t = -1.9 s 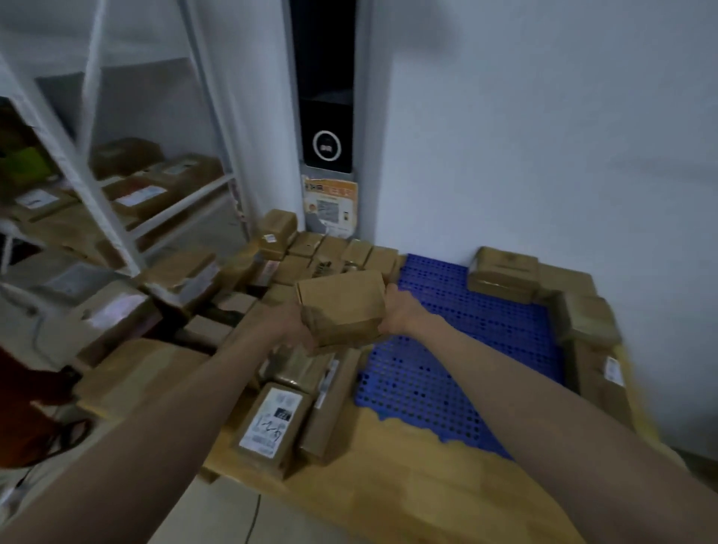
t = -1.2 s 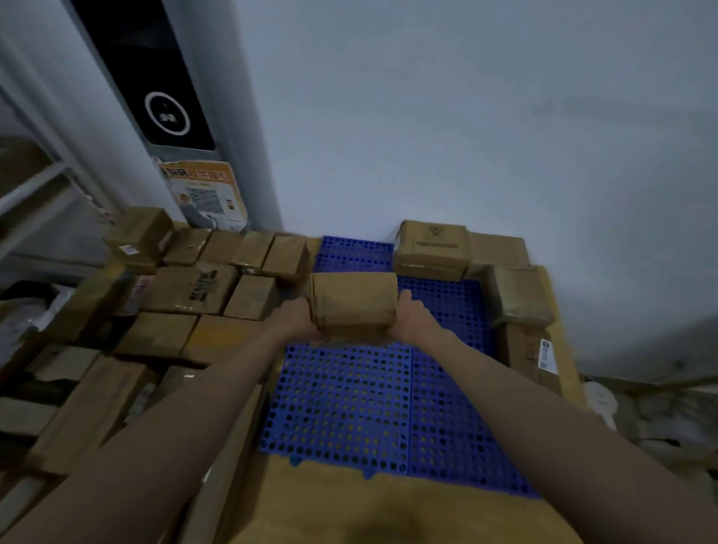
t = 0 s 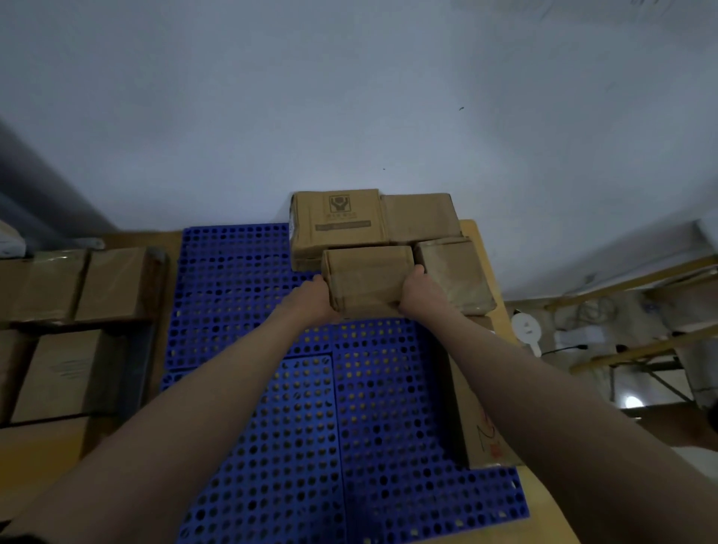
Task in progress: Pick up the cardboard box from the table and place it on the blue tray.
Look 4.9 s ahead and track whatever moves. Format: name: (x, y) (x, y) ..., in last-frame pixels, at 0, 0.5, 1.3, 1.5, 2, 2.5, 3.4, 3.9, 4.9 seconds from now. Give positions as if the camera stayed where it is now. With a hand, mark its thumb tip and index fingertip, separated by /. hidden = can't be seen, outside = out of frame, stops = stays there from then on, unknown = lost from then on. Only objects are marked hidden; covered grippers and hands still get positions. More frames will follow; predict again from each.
left hand: (348, 316)/(323, 286) (325, 326)/(317, 277) (168, 443)/(156, 388) outside/(28, 507) outside outside outside outside outside
right hand: (405, 302)/(415, 276) (413, 292)/(416, 275) (312, 408)/(312, 359) (243, 477)/(246, 412) outside outside outside outside outside

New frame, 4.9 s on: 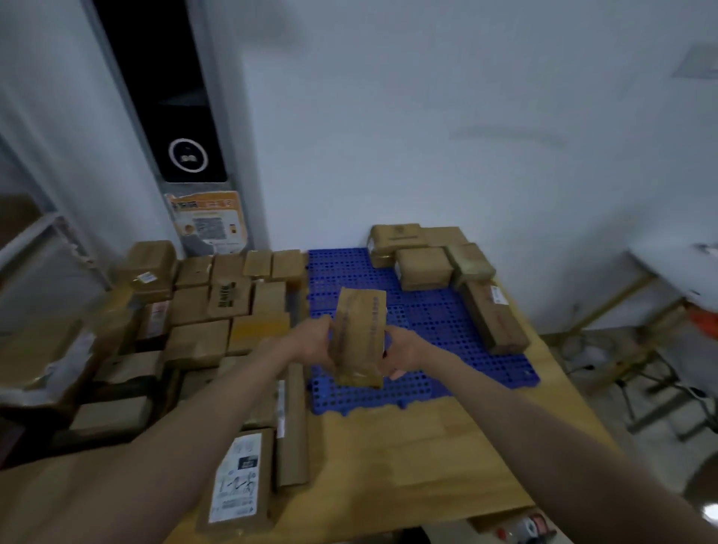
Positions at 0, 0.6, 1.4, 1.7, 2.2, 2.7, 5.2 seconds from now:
cardboard box with barcode label: (359, 335) (448, 319) (440, 325) (445, 312) (452, 299) stops
cardboard box with printed tape: (233, 368) (233, 368) (233, 368) (233, 368) (233, 368) (233, 368) (250, 387)
left hand: (337, 372)/(333, 334) (450, 342)/(437, 319) (458, 338)/(429, 312) (455, 332)/(436, 306) (454, 319)/(444, 299) (446, 317)/(429, 295) (225, 425)/(222, 387)
right hand: (384, 370)/(378, 347) (470, 338)/(461, 310) (463, 339)/(461, 318) (463, 325)/(463, 305) (473, 310)/(472, 288) (477, 304)/(472, 287) (279, 392)/(274, 378)

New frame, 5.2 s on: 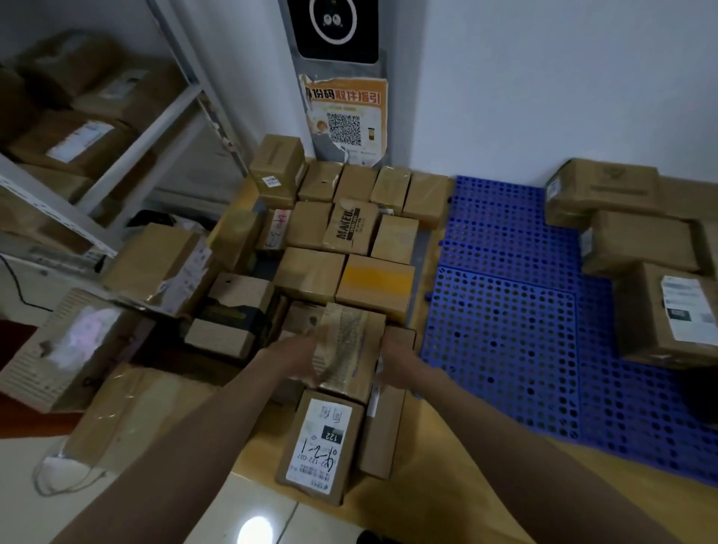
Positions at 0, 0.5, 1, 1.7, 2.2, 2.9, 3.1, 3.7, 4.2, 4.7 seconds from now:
cardboard box with printed tape: (349, 350) (347, 343) (343, 335) (470, 372) (549, 323) (541, 246) (533, 221) (524, 194) stops
left hand: (316, 385)/(321, 335) (315, 388)/(328, 337) (309, 386)/(318, 329) (426, 435)/(444, 370) (534, 379)/(527, 306) (532, 278)/(521, 228) (526, 246)/(516, 199) (514, 207)/(513, 176) (512, 210)/(500, 168) (512, 258)/(505, 209)
right hand: (378, 370)/(377, 346) (369, 379)/(376, 338) (363, 391)/(371, 331) (503, 455)/(515, 386) (593, 397)/(595, 320) (584, 291)/(582, 238) (569, 255)/(572, 210) (554, 211)/(558, 191) (561, 210)/(568, 186) (571, 274)/(564, 230)

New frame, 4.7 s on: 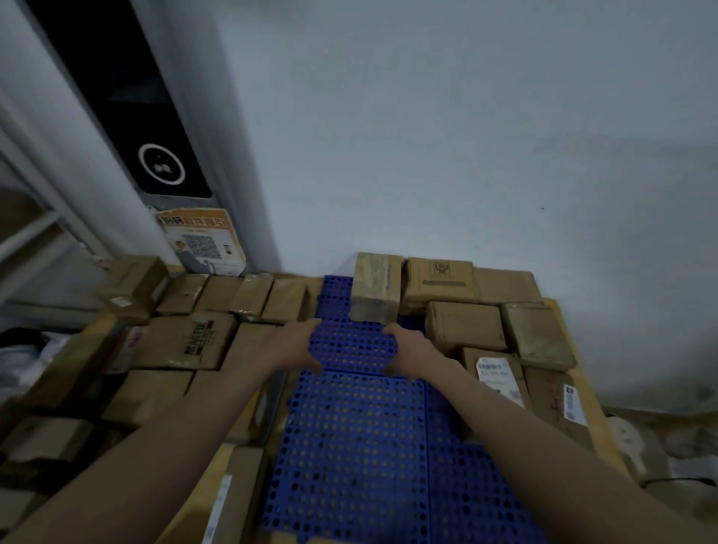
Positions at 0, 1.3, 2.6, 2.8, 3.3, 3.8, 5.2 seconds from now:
wide taped cardboard box: outside outside outside outside outside (83, 511) (380, 357)
left hand: (326, 366)/(324, 317) outside outside outside outside outside (359, 384)/(332, 348)
right hand: (385, 373)/(381, 330) outside/(98, 512) outside outside outside outside/(131, 526) (414, 393)/(427, 354)

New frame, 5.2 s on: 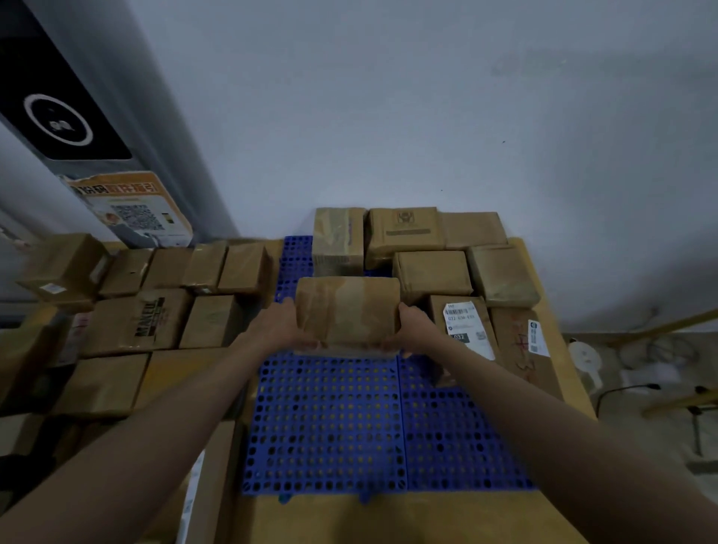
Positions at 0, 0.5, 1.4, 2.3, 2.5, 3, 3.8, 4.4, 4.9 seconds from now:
wide taped cardboard box: (348, 314) (353, 294) stops
left hand: (323, 344)/(294, 311) (333, 313)/(305, 287) (311, 319)/(293, 277) (127, 497)/(118, 442) outside/(72, 497) outside outside outside outside
right hand: (380, 346)/(393, 306) (381, 311)/(391, 294) (389, 307)/(394, 281) (259, 428)/(266, 391) (219, 468)/(231, 428) outside outside outside outside

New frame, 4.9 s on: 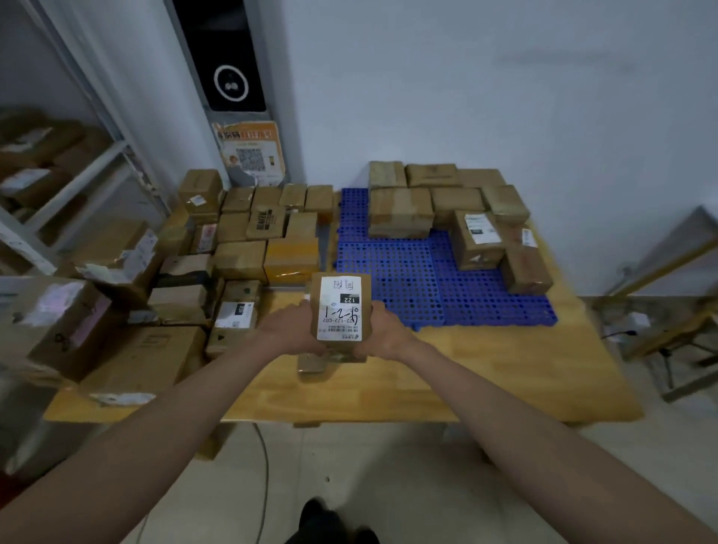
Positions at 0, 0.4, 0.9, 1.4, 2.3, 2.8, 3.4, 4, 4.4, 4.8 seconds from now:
small box with handwritten label: (340, 313) (401, 293) (413, 265) (393, 237) (350, 170) (353, 183) stops
left hand: (327, 352)/(311, 313) (391, 319)/(376, 289) (400, 284)/(394, 261) (389, 254)/(376, 237) (342, 182)/(335, 168) (346, 191)/(340, 181) (346, 191)/(343, 176) (325, 226)/(320, 218) (292, 252)/(285, 240) (290, 316)/(279, 300)
right hand: (356, 349)/(365, 308) (409, 317)/(423, 291) (425, 293)/(440, 263) (405, 257)/(414, 232) (360, 179)/(367, 163) (357, 182)/(366, 170) (364, 186)/(366, 174) (367, 218)/(371, 212) (341, 242)/(343, 236) (329, 297)/(334, 300)

